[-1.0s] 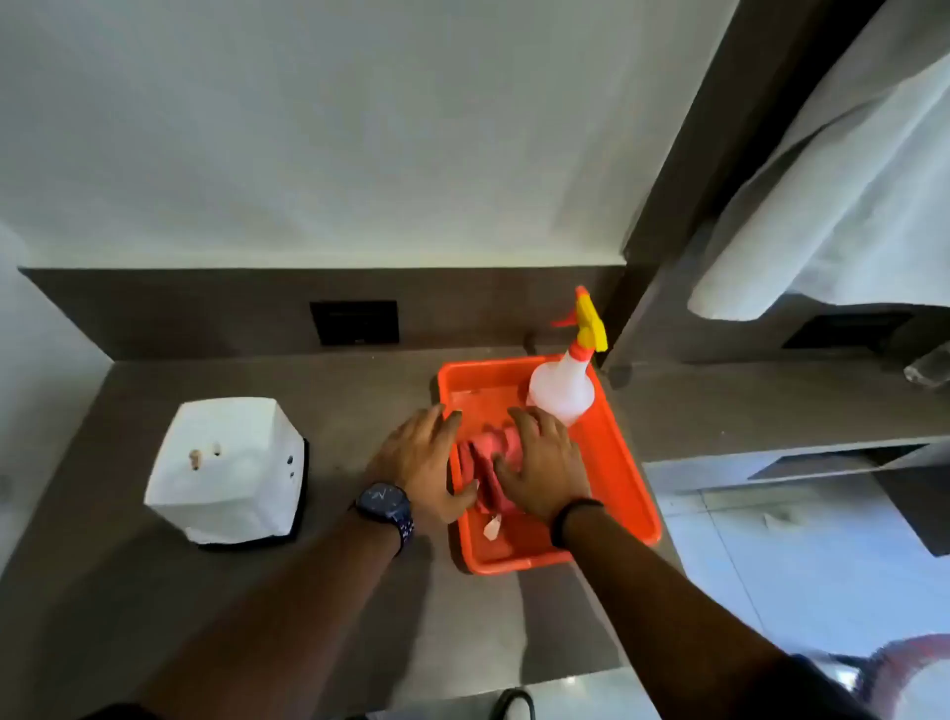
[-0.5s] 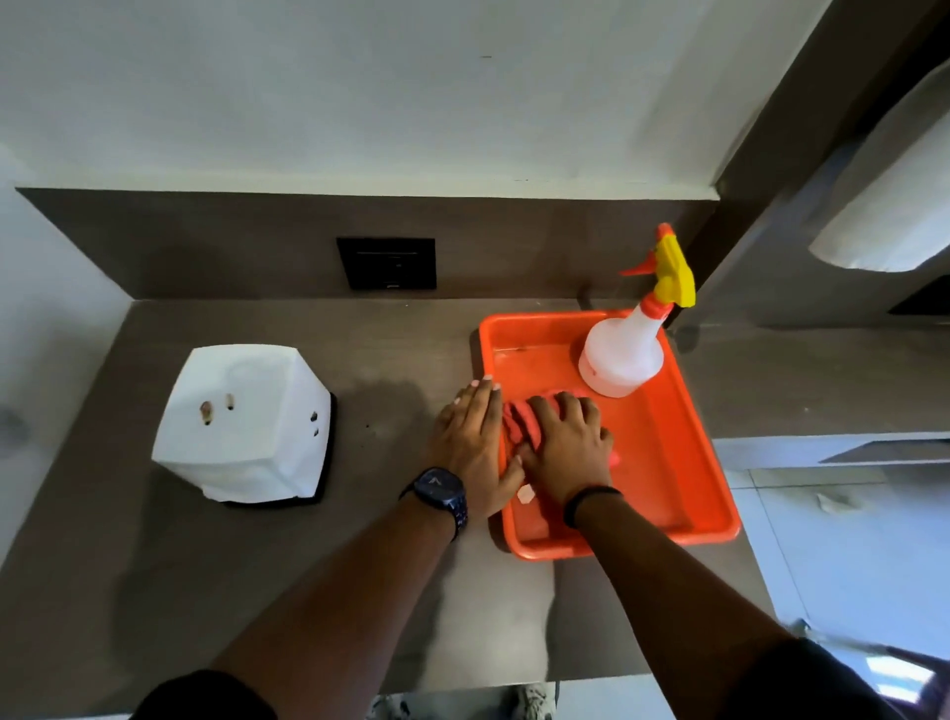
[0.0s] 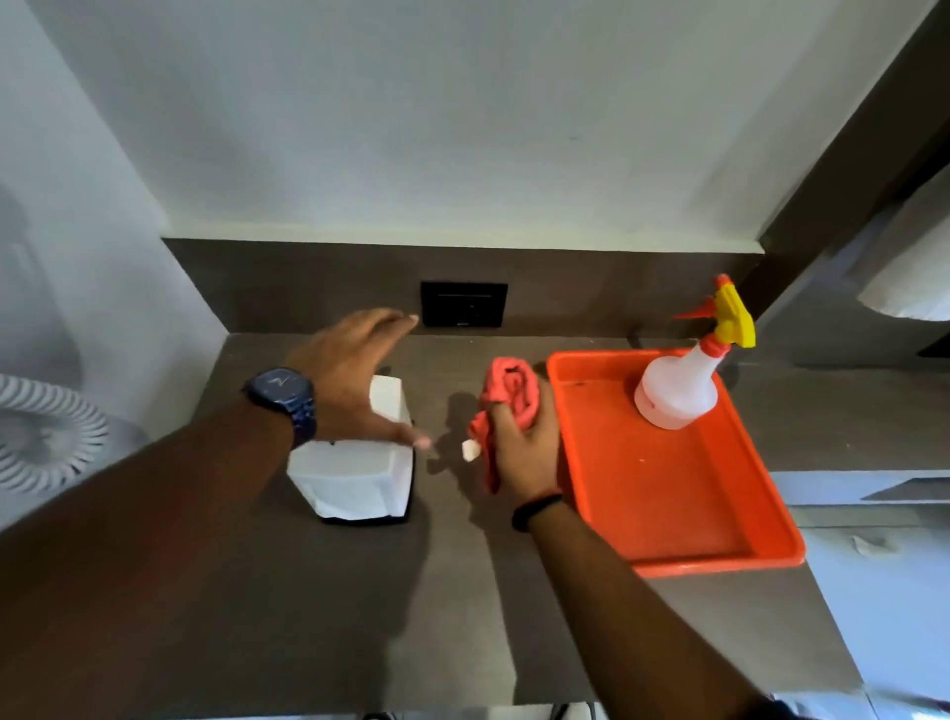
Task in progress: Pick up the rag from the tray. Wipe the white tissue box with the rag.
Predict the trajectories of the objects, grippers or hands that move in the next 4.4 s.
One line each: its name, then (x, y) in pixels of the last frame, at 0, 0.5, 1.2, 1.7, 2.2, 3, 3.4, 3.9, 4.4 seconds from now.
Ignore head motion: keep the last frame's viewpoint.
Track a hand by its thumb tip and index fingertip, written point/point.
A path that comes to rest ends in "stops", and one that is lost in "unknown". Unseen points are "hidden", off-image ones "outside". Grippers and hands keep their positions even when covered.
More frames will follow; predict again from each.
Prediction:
red rag: (505, 404) (414, 435) (412, 449) (414, 448) (415, 443) (399, 412) (406, 456) stops
left hand: (429, 439)/(412, 311) (352, 501)/(364, 365) stops
right hand: (493, 397)/(503, 379) (421, 416)/(419, 402) (414, 423)/(411, 415) (416, 422)/(409, 419) (419, 417)/(408, 417) (406, 383)/(402, 387) (407, 424)/(400, 421) (410, 419)/(396, 419) (414, 426)/(402, 425)

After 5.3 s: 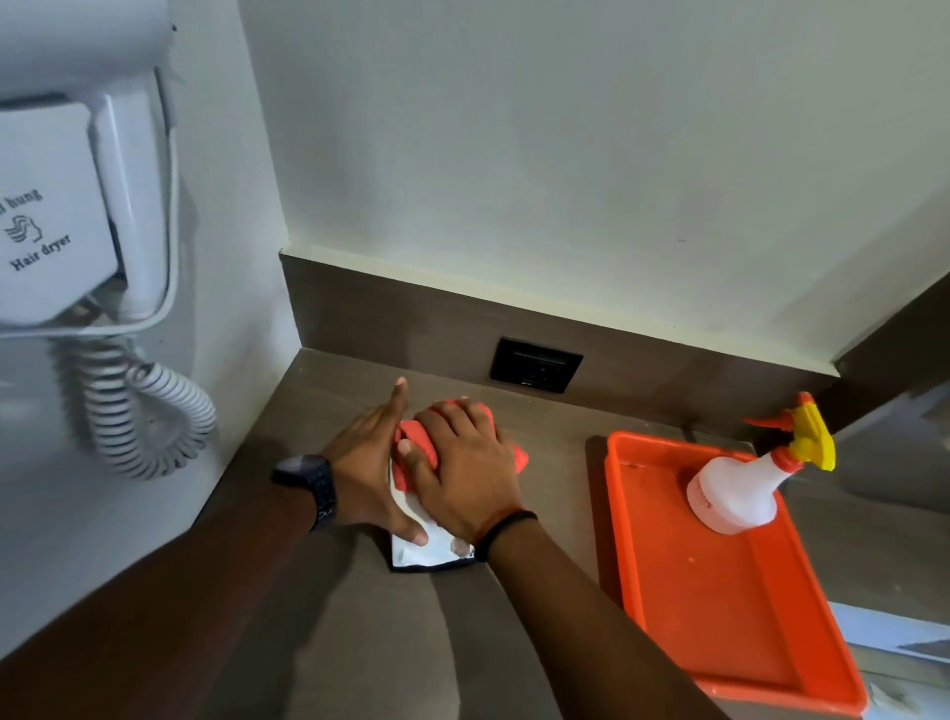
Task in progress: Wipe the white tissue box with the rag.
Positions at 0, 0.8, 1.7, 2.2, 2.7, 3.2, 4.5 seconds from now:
red rag: (438, 441) (452, 453) (583, 470) (588, 493) (483, 509) (473, 517) (487, 471)
white tissue box: (427, 505) (429, 503) (479, 497) (457, 488) (443, 491) stops
left hand: (430, 538)/(397, 372) (432, 537)/(415, 383) (523, 526)/(490, 388) (518, 477)/(429, 389) (445, 545)/(472, 429) (442, 548)/(468, 429) (455, 547)/(474, 436)
right hand: (407, 443)/(417, 421) (423, 469)/(431, 444) (589, 449)/(591, 440) (596, 472)/(602, 461) (501, 488)/(493, 468) (495, 499)/(484, 475) (502, 453)/(486, 440)

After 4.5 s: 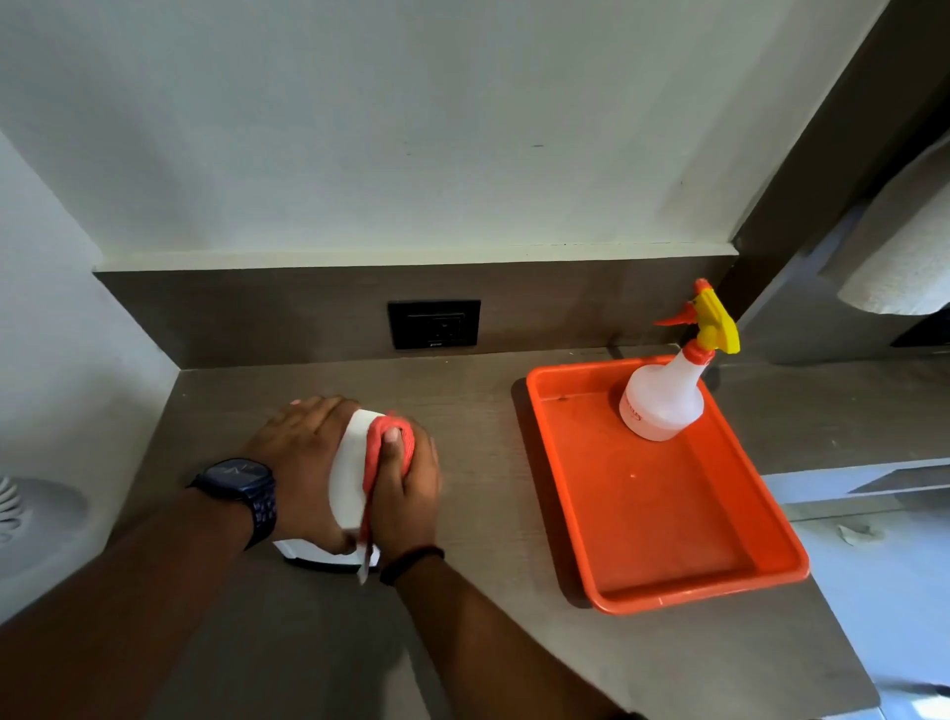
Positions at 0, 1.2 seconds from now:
red rag: (382, 453) (450, 468)
left hand: (364, 542)/(367, 418) (382, 556)/(366, 392)
right hand: (392, 430)/(377, 420) (493, 426)/(462, 429)

